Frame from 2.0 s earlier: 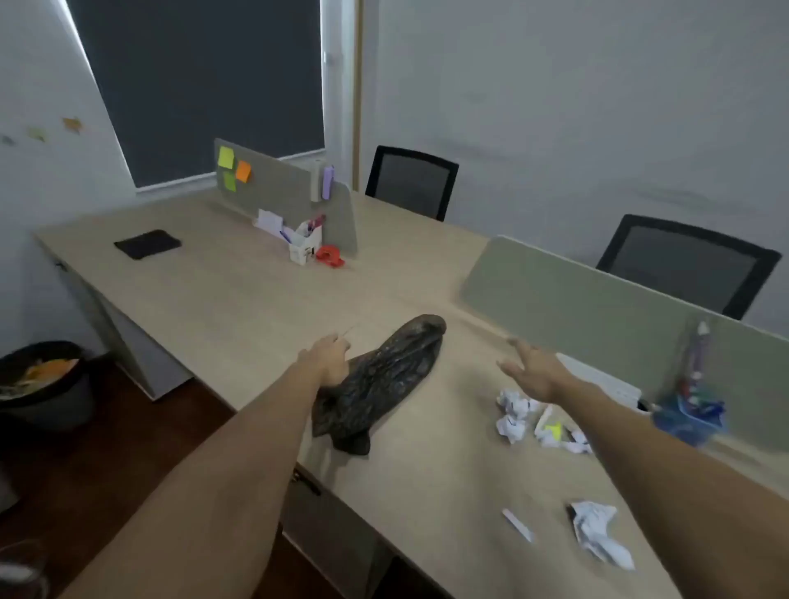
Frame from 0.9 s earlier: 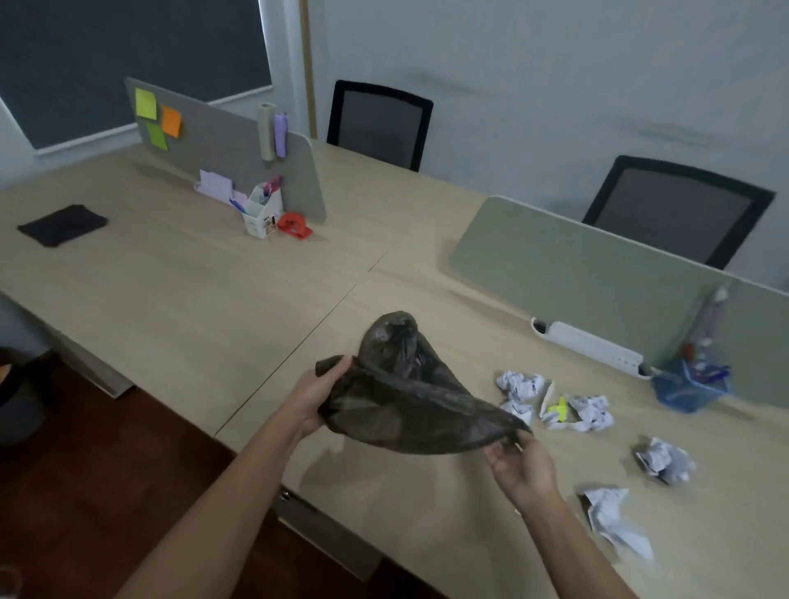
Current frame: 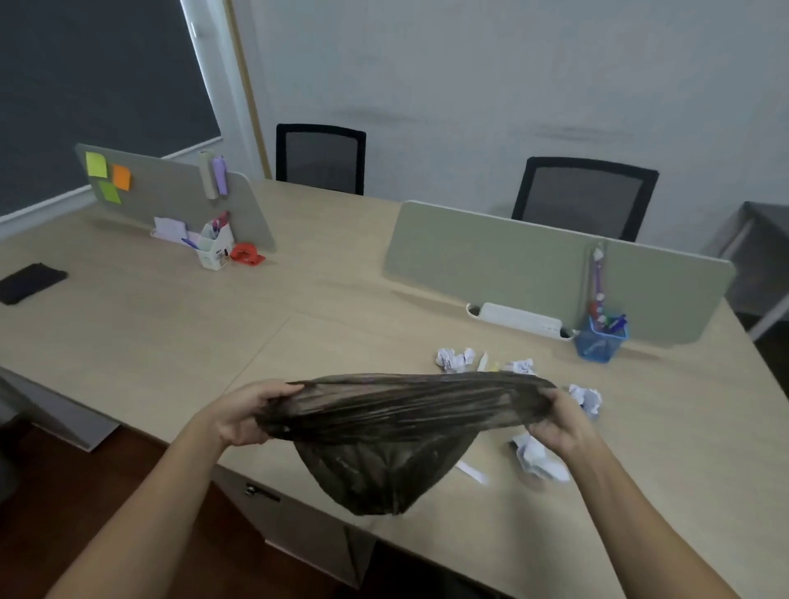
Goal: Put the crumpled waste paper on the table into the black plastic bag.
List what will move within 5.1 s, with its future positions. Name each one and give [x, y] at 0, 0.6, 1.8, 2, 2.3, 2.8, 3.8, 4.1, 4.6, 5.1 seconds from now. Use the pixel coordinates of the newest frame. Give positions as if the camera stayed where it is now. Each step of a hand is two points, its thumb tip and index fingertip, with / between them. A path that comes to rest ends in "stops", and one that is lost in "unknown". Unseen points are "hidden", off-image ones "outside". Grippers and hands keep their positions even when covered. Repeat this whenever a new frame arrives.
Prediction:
black plastic bag: [394, 432] [358, 344] [362, 360] [369, 351] [399, 334] [409, 337] [400, 351] stops
crumpled white paper ball: [454, 361] [454, 361] [397, 348] [391, 377] [420, 360] [444, 344] [432, 348] [434, 353] stops
crumpled white paper with yellow scrap: [513, 367] [513, 367] [513, 367] [513, 367] [513, 367] [504, 363] [402, 343] [393, 336] stops
loosely crumpled white paper: [540, 458] [540, 458] [540, 458] [540, 458] [540, 458] [540, 458] [540, 458] [540, 458] [531, 443] [477, 371]
left hand: [314, 388]/[322, 398] [285, 316]/[287, 313] [335, 342]/[351, 322] [374, 333]/[380, 319] [399, 290]/[400, 301] [398, 289]/[400, 296] [399, 291]/[398, 303] [396, 303]/[397, 311] [397, 309]/[399, 317] [396, 310]/[399, 317]
right hand: [528, 393]/[516, 384] [458, 370]/[452, 368] [404, 349]/[397, 334] [380, 360]/[384, 359] [403, 362]/[413, 359] [486, 383]/[481, 358] [474, 369]/[478, 366] [461, 466]/[467, 465] [531, 454]/[524, 451] [470, 377]/[466, 391]

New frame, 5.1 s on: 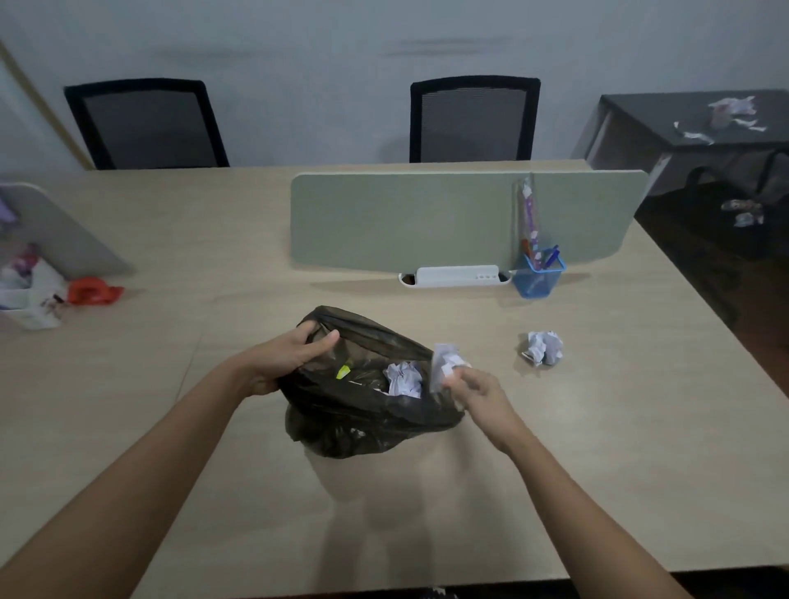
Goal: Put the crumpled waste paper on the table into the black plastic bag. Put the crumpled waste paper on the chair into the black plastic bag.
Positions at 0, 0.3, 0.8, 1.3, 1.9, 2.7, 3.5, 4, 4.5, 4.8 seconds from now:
black plastic bag: [367, 393] [369, 394] [378, 381] [365, 393] [412, 413] outside outside outside outside outside
loosely crumpled white paper: [448, 366] [375, 375] [383, 352] [369, 366] hidden hidden hidden hidden hidden hidden
crumpled white paper ball: [542, 348] [542, 348] [534, 350] [376, 395] hidden hidden hidden hidden hidden hidden
left hand: [339, 337]/[344, 340] [356, 333]/[358, 334] [349, 325]/[348, 325] [339, 336]/[343, 335] [337, 345]/[358, 325] [604, 591]/[584, 550] outside outside outside outside
right hand: [446, 380]/[448, 400] [365, 384]/[353, 370] [522, 362]/[525, 356] [425, 358]/[447, 346] [513, 404]/[507, 403] outside outside unknown

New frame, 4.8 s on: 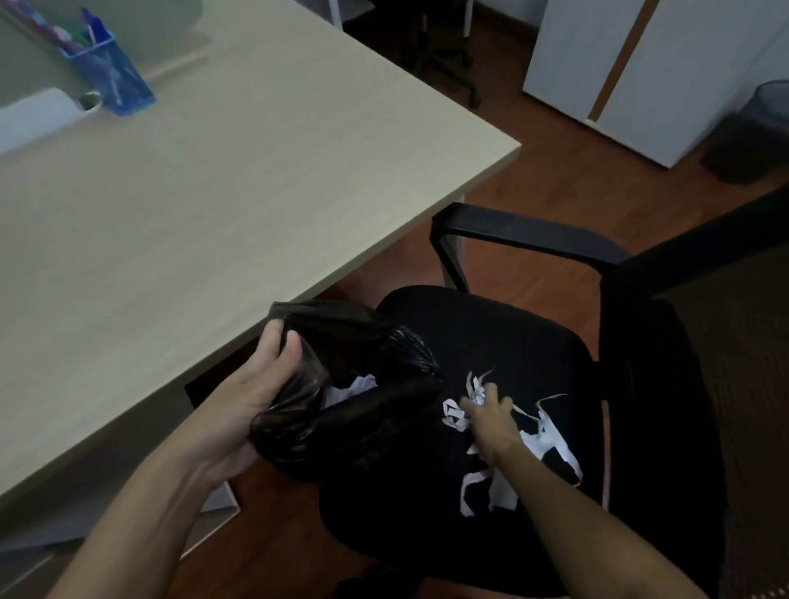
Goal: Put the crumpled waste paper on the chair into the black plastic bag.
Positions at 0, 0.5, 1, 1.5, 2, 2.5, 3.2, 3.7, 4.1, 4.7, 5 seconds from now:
black plastic bag: [345, 393] [376, 386] [422, 405] [368, 392] [372, 398] [210, 542] hidden hidden hidden hidden hidden
black mesh office chair: [579, 420] [579, 420] [579, 420] [579, 420] [579, 420] [579, 420] [629, 448] [613, 508] [479, 593] outside outside
bunch of shredded paper strips: [466, 403] [561, 341] [403, 404] [387, 378] [397, 392] hidden hidden hidden hidden hidden hidden
torn white paper piece: [524, 463] [524, 463] [524, 463] [513, 450] [551, 407] [372, 494] hidden hidden hidden hidden hidden
left hand: [298, 346]/[308, 305] [374, 340]/[350, 290] [384, 336]/[377, 282] [326, 330]/[350, 306] [339, 368]/[329, 302] unknown
right hand: [476, 423]/[465, 396] [561, 326]/[568, 312] [376, 438]/[379, 396] [482, 456]/[523, 421] [531, 405]/[530, 410] [345, 395]/[381, 348] outside outside unknown

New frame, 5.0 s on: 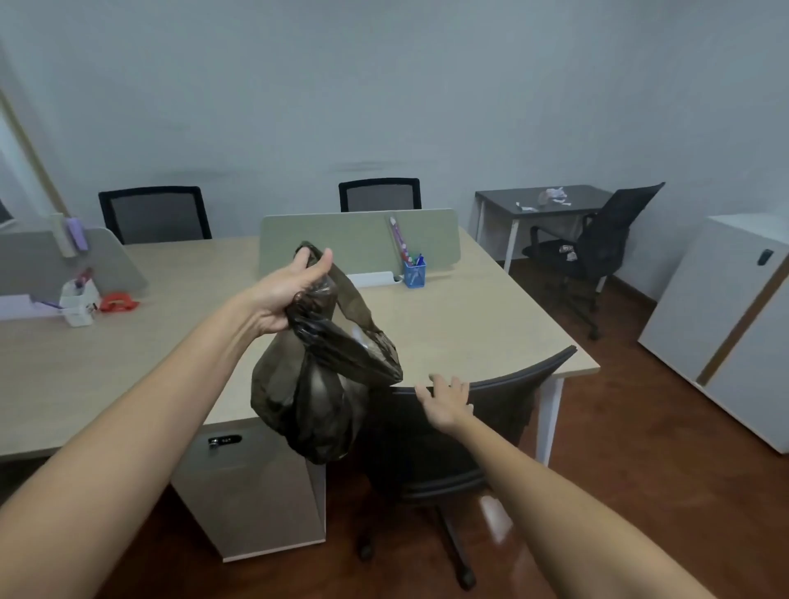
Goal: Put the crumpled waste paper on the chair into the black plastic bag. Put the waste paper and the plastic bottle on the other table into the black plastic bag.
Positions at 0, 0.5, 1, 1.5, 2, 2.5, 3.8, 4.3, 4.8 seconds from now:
black plastic bag: [320, 364] [432, 311] [671, 278] [709, 258] [704, 233] [614, 213] [524, 163] stops
black mesh office chair: [456, 432] [474, 417] hidden hidden hidden hidden hidden hidden hidden
left hand: [339, 251]/[326, 251] [498, 163]/[488, 181] [675, 175]/[642, 188] [688, 197]/[665, 198] [683, 186]/[659, 192] [590, 178]/[572, 185] [513, 134]/[509, 141] [515, 150]/[513, 155] [521, 151]/[516, 155]
right hand: [419, 386]/[430, 378] [507, 354]/[492, 339] [756, 280]/[735, 275] outside/[771, 258] [759, 228]/[747, 226] [645, 196]/[637, 194] [548, 159]/[542, 157] [543, 172]/[548, 172] [527, 206]/[527, 207]

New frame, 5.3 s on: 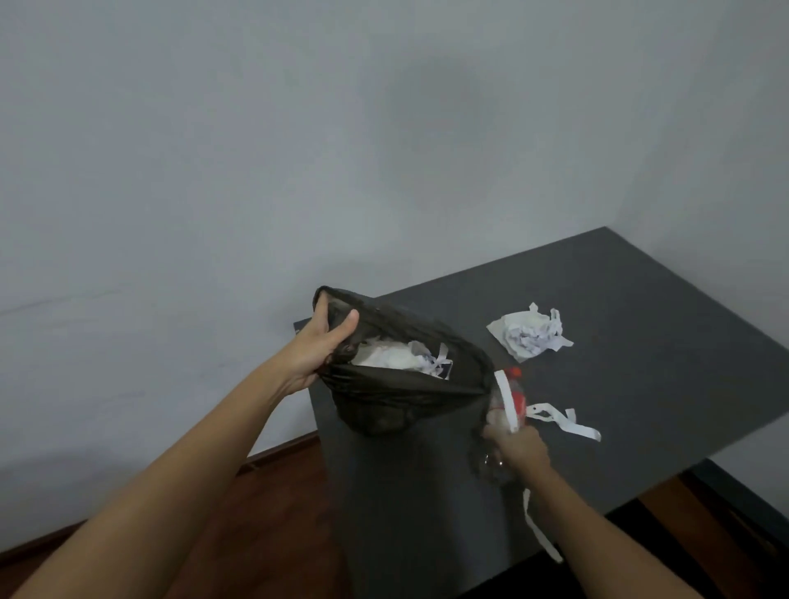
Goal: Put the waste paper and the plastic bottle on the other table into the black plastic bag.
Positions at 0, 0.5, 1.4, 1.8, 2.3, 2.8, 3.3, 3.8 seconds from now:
black plastic bag: [394, 367] [386, 373] [389, 376] [387, 374] [378, 386] [394, 420] [447, 353] [447, 321]
long white paper strip: [520, 457] [430, 412] [444, 415] [442, 421] [384, 338] hidden hidden hidden
clear plastic bottle with red label: [505, 426] [400, 351] [400, 364] [399, 367] [382, 372] [413, 410] hidden hidden
short folded white paper strip: [563, 421] [563, 421] [554, 411] [476, 389] [405, 283] hidden hidden hidden
wad of crumpled white paper: [529, 333] [529, 333] [529, 333] [529, 333] [529, 333] [529, 333] [529, 333] [496, 332]
left hand: [363, 315]/[338, 288] [373, 335]/[355, 290] [353, 303]/[331, 282] [357, 309]/[327, 287] [375, 330]/[343, 296] [366, 303]/[334, 270] [399, 281]/[370, 251] [429, 276]/[383, 243]
right hand: [474, 431]/[503, 442] [393, 327]/[387, 349] [543, 445]/[554, 421] [460, 410]/[448, 408] [399, 305]/[386, 309] [422, 429]/[436, 414] [537, 314]/[530, 310] [503, 350]/[515, 330]

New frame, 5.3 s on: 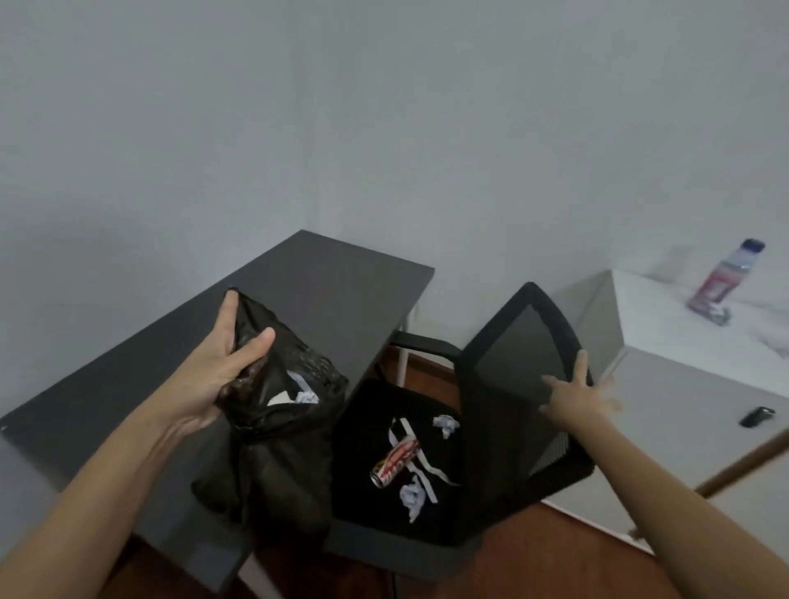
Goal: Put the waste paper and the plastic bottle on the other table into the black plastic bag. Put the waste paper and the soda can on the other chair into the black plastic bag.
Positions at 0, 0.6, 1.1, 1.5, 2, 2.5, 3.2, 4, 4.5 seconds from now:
black plastic bag: [277, 426] [418, 456] [451, 415] [477, 390] [462, 402] [464, 405] [462, 422] [461, 426] [477, 423]
black mesh office chair: [475, 432] [525, 443] [567, 459] [568, 440] stops
red and orange soda can: [394, 461] [394, 461] [394, 461] [394, 461] [500, 494] [520, 433] hidden hidden hidden
white paper strips and crumpled scrap: [415, 484] [415, 484] [415, 484] [415, 484] [523, 478] [515, 410] hidden hidden hidden
small crumpled white paper scrap: [445, 425] [445, 425] [445, 425] [445, 425] [445, 425] [445, 425] [445, 425] [493, 501] [419, 438]
left hand: [281, 330]/[241, 283] [411, 342]/[368, 314] [478, 349]/[440, 319] [475, 358]/[442, 330] [462, 383]/[432, 355] [466, 403]/[440, 364] [449, 395]/[421, 359] [450, 404]/[420, 372] [483, 390]/[436, 359]
right hand: [544, 405]/[545, 375] [630, 383]/[624, 353] [677, 379]/[672, 353] [552, 444]/[576, 420] [481, 484]/[513, 466] [510, 418]/[507, 422] [437, 470]/[450, 469] [501, 453]/[495, 453] [529, 372]/[523, 361]

